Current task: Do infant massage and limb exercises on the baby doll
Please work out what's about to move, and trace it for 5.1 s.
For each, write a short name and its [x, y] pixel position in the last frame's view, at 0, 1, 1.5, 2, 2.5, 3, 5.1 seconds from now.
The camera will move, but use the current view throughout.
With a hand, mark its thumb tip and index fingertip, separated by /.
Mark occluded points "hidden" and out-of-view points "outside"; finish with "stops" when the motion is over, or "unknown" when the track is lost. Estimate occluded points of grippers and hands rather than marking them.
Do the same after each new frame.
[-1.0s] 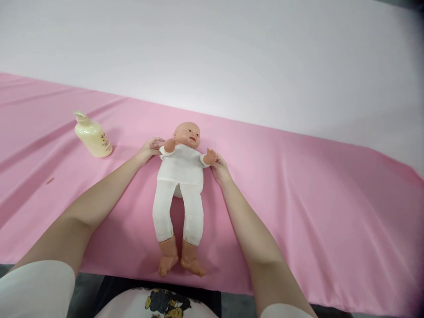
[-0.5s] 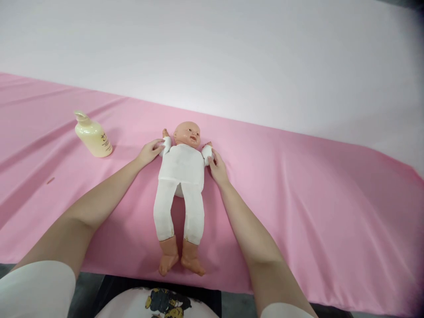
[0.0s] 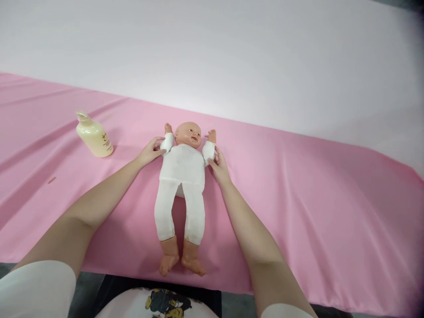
right hand: [208, 159]/[212, 147] [208, 158]/[213, 147] [208, 157]/[209, 149] [207, 160]/[212, 154] [209, 161]/[214, 163] [208, 159]/[212, 152] [209, 157]/[211, 155]

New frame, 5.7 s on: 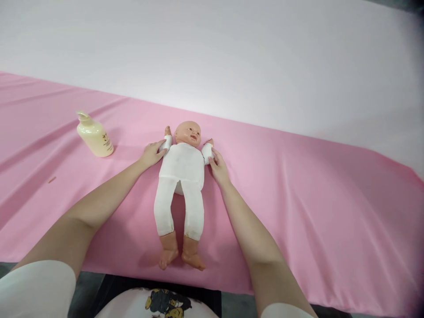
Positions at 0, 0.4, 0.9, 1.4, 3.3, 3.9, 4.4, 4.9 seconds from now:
right hand: [208, 157]/[210, 148] [206, 157]/[209, 149] [207, 162]/[210, 155] [208, 159]/[209, 153] [208, 158]/[209, 159] [208, 156]/[208, 158] [209, 157]/[211, 149] [207, 158]/[212, 146]

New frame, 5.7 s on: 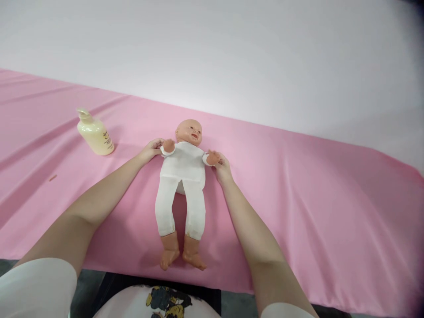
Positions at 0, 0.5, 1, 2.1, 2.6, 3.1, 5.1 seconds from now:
left hand: [166, 153]/[166, 146] [167, 147]/[166, 136] [167, 147]/[168, 137] [166, 146]/[162, 140] [167, 146]/[167, 141] [167, 148]/[166, 138] [167, 152]/[165, 145]

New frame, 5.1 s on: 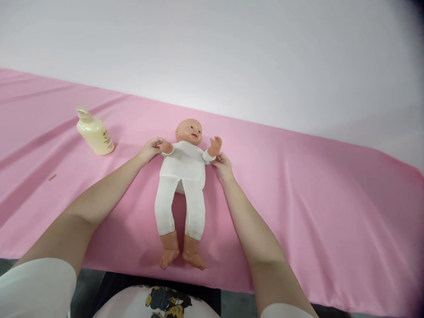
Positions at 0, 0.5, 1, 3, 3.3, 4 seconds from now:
right hand: [209, 160]/[213, 154] [210, 157]/[212, 152] [211, 155]/[213, 153] [212, 155]/[213, 145] unknown

